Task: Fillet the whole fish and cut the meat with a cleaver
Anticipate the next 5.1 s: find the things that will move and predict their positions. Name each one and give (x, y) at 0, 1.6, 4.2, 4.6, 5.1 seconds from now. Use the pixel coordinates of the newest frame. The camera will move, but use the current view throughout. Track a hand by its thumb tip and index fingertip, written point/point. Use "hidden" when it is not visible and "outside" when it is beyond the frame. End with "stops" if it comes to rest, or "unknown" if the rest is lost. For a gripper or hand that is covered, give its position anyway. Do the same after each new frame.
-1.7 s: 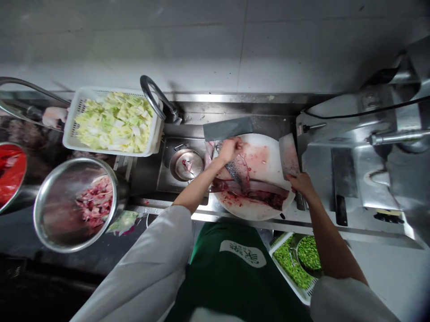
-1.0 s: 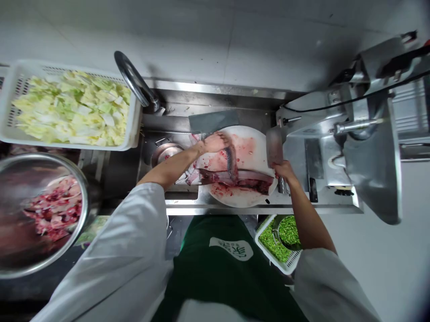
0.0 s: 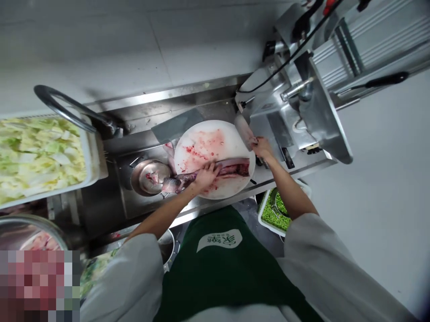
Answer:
steel cleaver: (245, 132) (259, 177) (244, 178) (243, 177) (236, 158)
fish body with backbone and tail: (216, 171) hidden (223, 164) (221, 164) (221, 161)
right hand: (251, 146)/(252, 147) (260, 193)/(261, 195) (244, 185)/(243, 189) (242, 183)/(241, 186) (234, 183)/(234, 185)

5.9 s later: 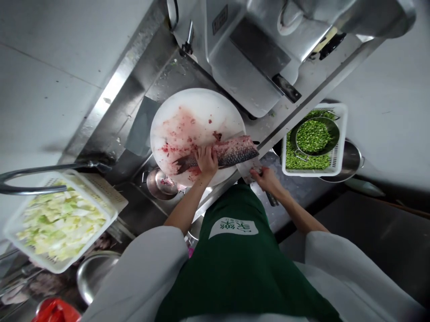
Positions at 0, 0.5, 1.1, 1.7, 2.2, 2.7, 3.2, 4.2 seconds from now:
steel cleaver: (247, 168) (223, 138) (228, 174) (221, 164) (224, 168) (222, 166) (217, 167) (213, 172)
fish body with backbone and tail: (220, 154) (218, 153) (216, 155) (214, 149) stops
left hand: (213, 149)/(213, 150) (210, 147)/(210, 146) (207, 143)/(203, 130) (197, 145)/(192, 131) (198, 143)/(193, 131) (191, 150)/(183, 139) (195, 161)/(189, 148) (196, 174)/(193, 157)
right hand: (247, 167)/(251, 171) (233, 169)/(236, 173) (226, 178)/(230, 183) (226, 178)/(228, 185) (230, 176)/(236, 184) (230, 175)/(234, 183) (227, 177)/(230, 182) (218, 184)/(222, 189)

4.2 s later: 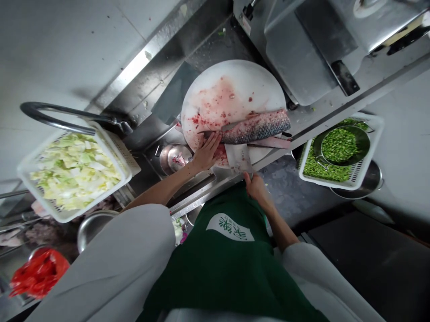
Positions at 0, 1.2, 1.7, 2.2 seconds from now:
steel cleaver: (238, 156) (232, 157) (231, 161) (230, 164)
fish body with backbone and tail: (243, 131) (245, 137) (237, 139) (245, 143)
skin-on fish fillet: hidden (265, 123) (262, 136) (265, 126)
left hand: (222, 153)/(222, 136) (264, 136)/(273, 118) (260, 141)/(273, 123) (259, 141)/(267, 118)
right hand: (242, 169)/(243, 176) (232, 168)/(232, 174) unknown

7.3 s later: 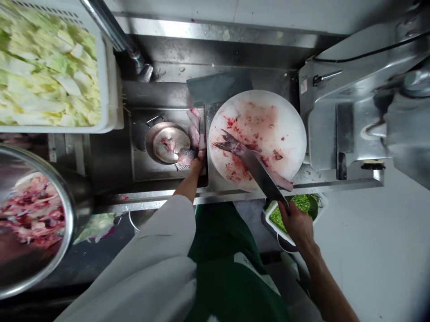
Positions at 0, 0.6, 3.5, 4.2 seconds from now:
steel cleaver: (262, 176) (251, 170) (240, 150) hidden
skin-on fish fillet: hidden (171, 145) (230, 145) (230, 146)
right hand: (278, 203)/(282, 211) (269, 196)/(270, 198) (245, 187)/(243, 182) unknown

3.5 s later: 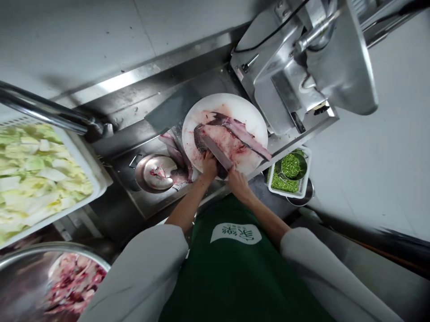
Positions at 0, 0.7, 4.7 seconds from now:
steel cleaver: (216, 152) hidden (282, 139)
skin-on fish fillet: (208, 150) (209, 151) (209, 159)

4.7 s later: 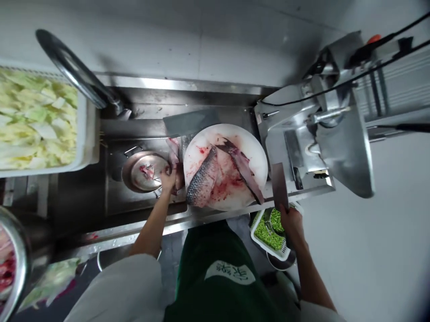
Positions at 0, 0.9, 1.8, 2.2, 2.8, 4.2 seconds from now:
steel cleaver: (279, 186) (281, 182) (264, 184) (267, 181) (225, 164) (211, 168)
fish body with backbone and tail: (243, 167) (243, 167) (241, 169) (229, 178) (205, 195) (205, 202)
skin-on fish fillet: (203, 177) (193, 152) hidden hidden hidden hidden
right hand: (280, 205)/(279, 213) (283, 199)/(279, 203) (276, 196)/(273, 198) (279, 193)/(275, 196) (248, 184)/(243, 179) (225, 180)/(223, 178)

